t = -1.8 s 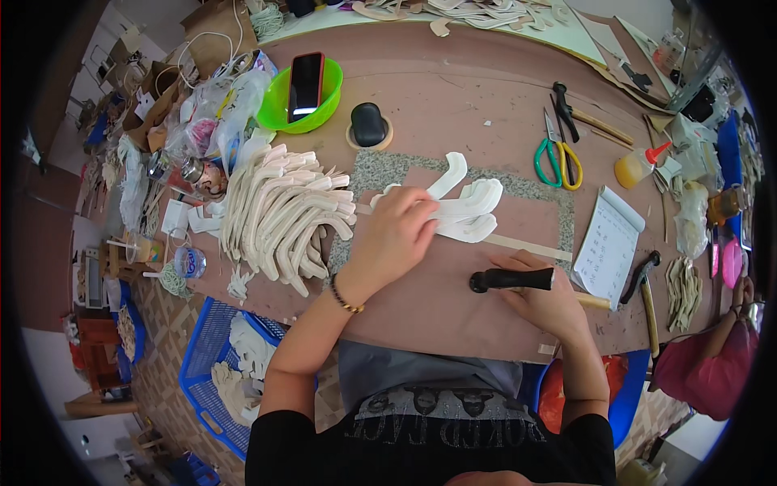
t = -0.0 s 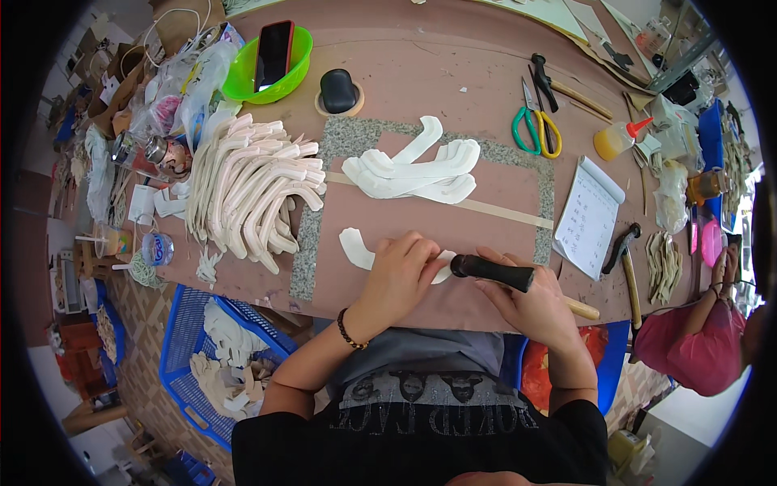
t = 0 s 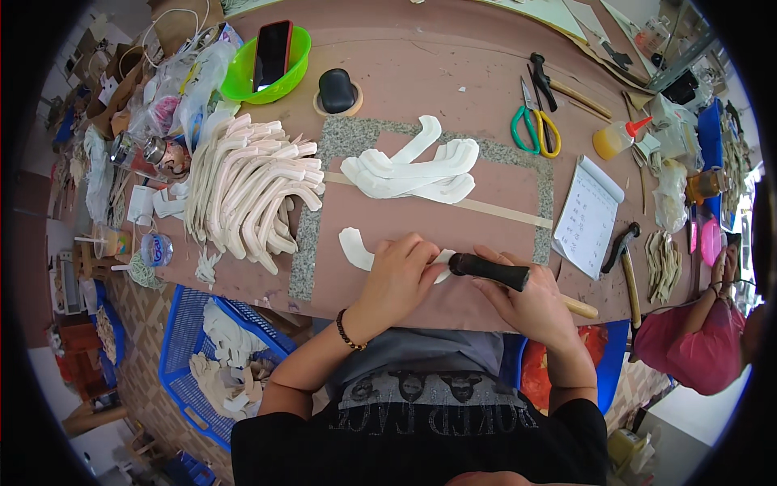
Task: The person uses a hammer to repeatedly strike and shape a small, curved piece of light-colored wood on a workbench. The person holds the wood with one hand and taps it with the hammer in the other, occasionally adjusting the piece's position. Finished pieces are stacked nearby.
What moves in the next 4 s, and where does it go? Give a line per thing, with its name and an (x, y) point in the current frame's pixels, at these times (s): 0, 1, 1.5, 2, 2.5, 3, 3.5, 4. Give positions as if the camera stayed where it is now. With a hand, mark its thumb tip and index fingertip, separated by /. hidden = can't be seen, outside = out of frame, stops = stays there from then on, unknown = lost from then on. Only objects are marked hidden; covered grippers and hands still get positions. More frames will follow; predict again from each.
black-headed hammer with wooden handle: (510, 276) (511, 266) (509, 260) (501, 265) (490, 279) (520, 251) (505, 277) (484, 294)
curved cream-white strip: (396, 264) (398, 272) (397, 268) (394, 273) (396, 282) (437, 266) (439, 269) (430, 277)
left hand: (440, 269)/(434, 256) (435, 277)/(439, 255) (437, 285)/(442, 257) (428, 290)/(436, 267) (406, 296)/(420, 278) (452, 271)/(457, 251) (432, 293)/(439, 263) (412, 308)/(418, 280)
right hand: (477, 284)/(480, 252) (476, 273)/(478, 237) (473, 266)/(472, 226) (478, 268)/(471, 222) (485, 292)/(464, 236) (490, 261)/(488, 216) (481, 275)/(479, 234) (458, 293)/(450, 256)

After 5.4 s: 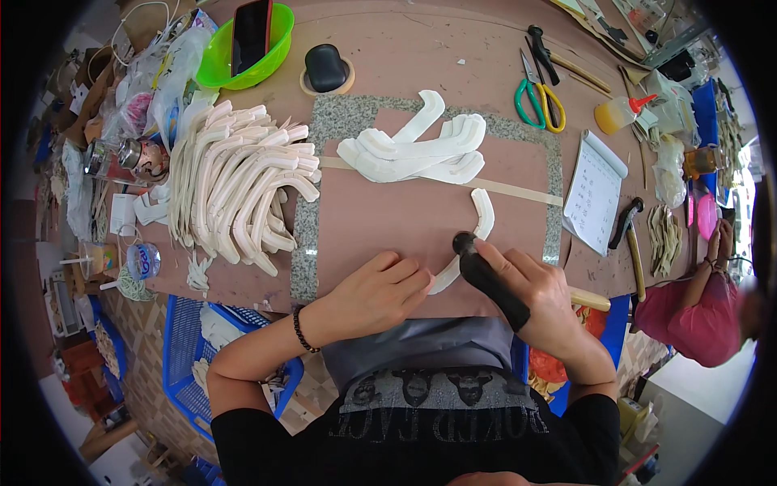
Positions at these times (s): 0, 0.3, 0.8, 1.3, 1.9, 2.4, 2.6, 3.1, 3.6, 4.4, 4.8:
black-headed hammer with wooden handle: (505, 287) (502, 288) (489, 292) (488, 275) (504, 255) (516, 264) (517, 262) (520, 241) (513, 238) (496, 238) (495, 235)
curved cream-white strip: (458, 261) (460, 257) (464, 255) (464, 249) (464, 250) (406, 269) (407, 267) (412, 263) (409, 264) (420, 254) (420, 250)
left hand: (407, 300)/(424, 279) (400, 297)/(418, 277) (395, 293)/(407, 277) (414, 310)/(415, 291) (410, 276)/(408, 251) (440, 232)/(452, 225) (441, 233)/(448, 226) (436, 250)/(445, 239) (424, 254)/(440, 236) (420, 249)/(423, 236) (418, 258)/(424, 242)
right hand: (488, 298)/(472, 244) (488, 297)/(465, 247) (470, 307)/(450, 249) (451, 290)/(436, 251) (485, 270)/(473, 219) (488, 272)/(486, 230) (486, 269)/(487, 231) (491, 249)/(489, 205) (494, 246)/(479, 202) (473, 245)/(459, 200) (470, 243)/(456, 200)

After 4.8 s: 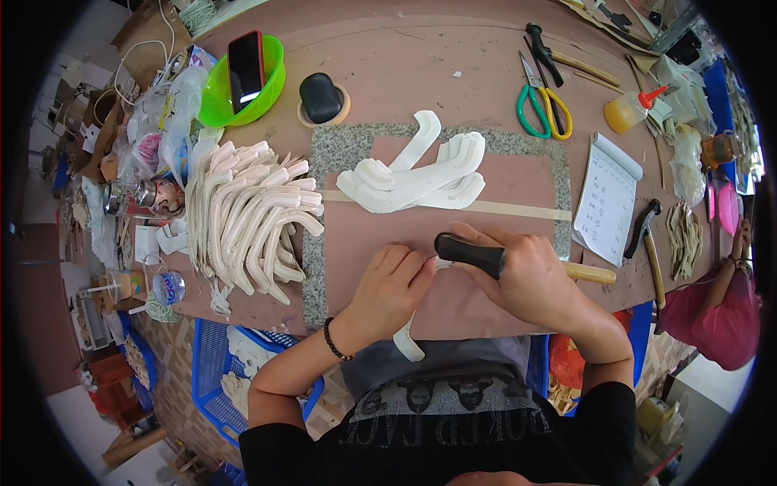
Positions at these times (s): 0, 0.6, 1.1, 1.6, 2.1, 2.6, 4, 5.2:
black-headed hammer with wooden handle: (497, 260) (488, 257) (483, 263) (508, 257) (508, 259) (486, 272) (485, 291) (452, 282)
curved cream-white strip: (426, 273) (425, 274) (423, 277) (424, 278) (425, 279) (420, 276) (424, 284) (408, 289)
left hand: (425, 281)/(430, 266) (425, 280)/(425, 266) (423, 280)/(421, 267) (429, 278)/(434, 266) (425, 291)/(439, 265) (412, 305)/(419, 273) (389, 301)/(412, 286) (386, 309)/(393, 290)
right hand: (472, 268)/(456, 227) (462, 267)/(449, 226) (460, 275)/(442, 232) (479, 265)/(469, 222) (479, 271)/(469, 229) (472, 278)/(446, 241) (464, 294)/(445, 255) (428, 295)/(415, 261)

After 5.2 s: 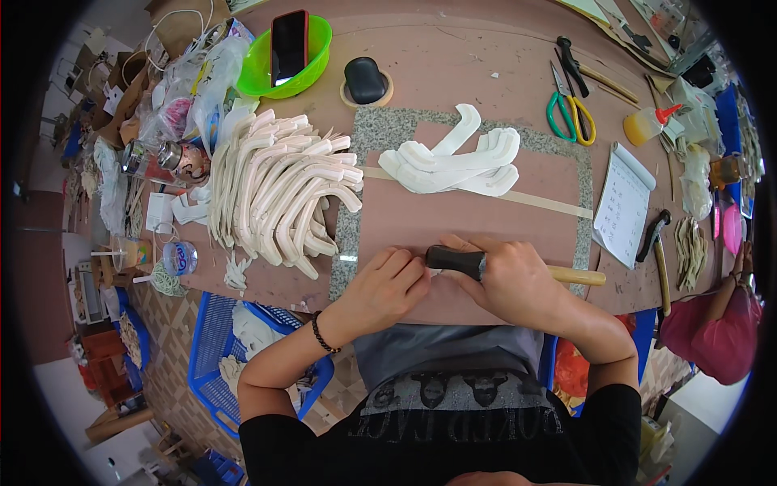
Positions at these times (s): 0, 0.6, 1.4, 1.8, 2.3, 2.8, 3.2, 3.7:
black-headed hammer with wooden handle: (484, 265) (484, 263) (477, 265) (475, 262) (468, 268) (470, 277) (466, 275) (464, 282)
curved cream-white strip: (437, 272) (433, 269) (430, 273) (432, 273) (428, 281) stops
left hand: (413, 292)/(423, 272) (414, 290)/(419, 272) (422, 290)/(422, 277) (422, 295)/(424, 279) (412, 303)/(418, 284) (422, 311)/(418, 292) (428, 317)/(420, 295) (431, 320)/(421, 298)
right hand: (460, 277)/(450, 242) (458, 272)/(444, 235) (454, 276)/(436, 242) (454, 271)/(436, 239) (444, 281)/(424, 246) (448, 283)/(417, 251) (448, 282)/(421, 254) (445, 299)/(410, 263)

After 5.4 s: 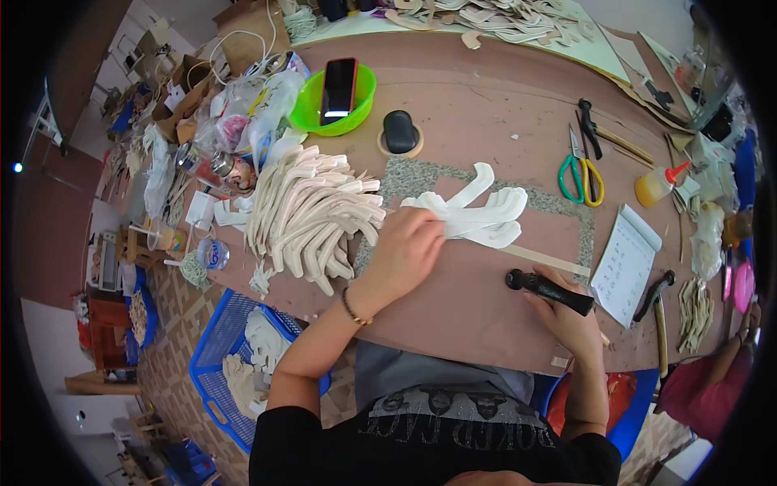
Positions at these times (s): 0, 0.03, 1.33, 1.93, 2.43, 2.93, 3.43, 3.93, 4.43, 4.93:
black-headed hammer with wooden handle: (559, 294) (561, 294) (568, 291) (568, 301) (566, 300) (562, 295) (560, 291) (548, 303) (539, 317) (573, 293)
curved cream-white strip: (467, 215) (472, 214) (479, 276) (461, 295) (464, 294) (462, 296) (461, 288) (457, 296) (452, 300) (490, 301)
left hand: (426, 236)/(429, 220) (454, 237)/(460, 220) (457, 314)/(470, 285) (498, 292)/(495, 281) (501, 299)/(500, 286) (497, 302)/(503, 285) (496, 309)/(503, 290) (485, 310)/(492, 293) (471, 317)/(481, 306) (507, 305)/(511, 294)
right hand: (531, 295)/(539, 268) (531, 295)/(539, 268) (535, 296)/(543, 273) (538, 305)/(548, 276) (537, 301)/(543, 269) (531, 300)/(537, 272) (533, 290)/(543, 258) (520, 304)/(526, 265) (526, 321)/(518, 275) (544, 291)/(554, 256)

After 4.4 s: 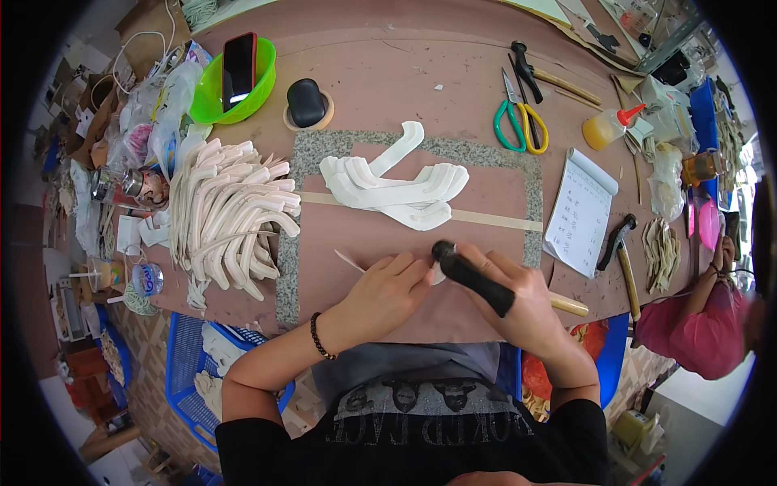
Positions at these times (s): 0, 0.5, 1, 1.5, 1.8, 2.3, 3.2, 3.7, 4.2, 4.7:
black-headed hammer with wooden handle: (492, 286) (526, 253) (516, 261) (491, 289) (486, 290) (517, 285) (491, 321) (488, 322) (475, 306) (500, 282)
curved cream-white strip: (391, 279) (433, 274) (437, 274) (430, 280) (424, 283) (455, 274) (465, 265) (463, 266) (463, 265) (458, 276)
left hand: (416, 293)/(425, 279) (454, 274)/(456, 261) (428, 297)/(438, 270) (407, 311)/(414, 283) (396, 315)/(407, 289) (428, 303)/(434, 289) (403, 316)/(423, 297) (397, 310)/(410, 295) (406, 325)/(413, 311) (405, 310)/(403, 292)
right hand: (478, 290)/(459, 243) (492, 255)/(498, 215) (492, 275)/(485, 229) (472, 292)/(458, 249) (467, 297)/(453, 250) (492, 284)/(490, 239) (471, 323)/(463, 272) (467, 327)/(454, 275) (449, 315)/(440, 280) (464, 287)/(470, 246)

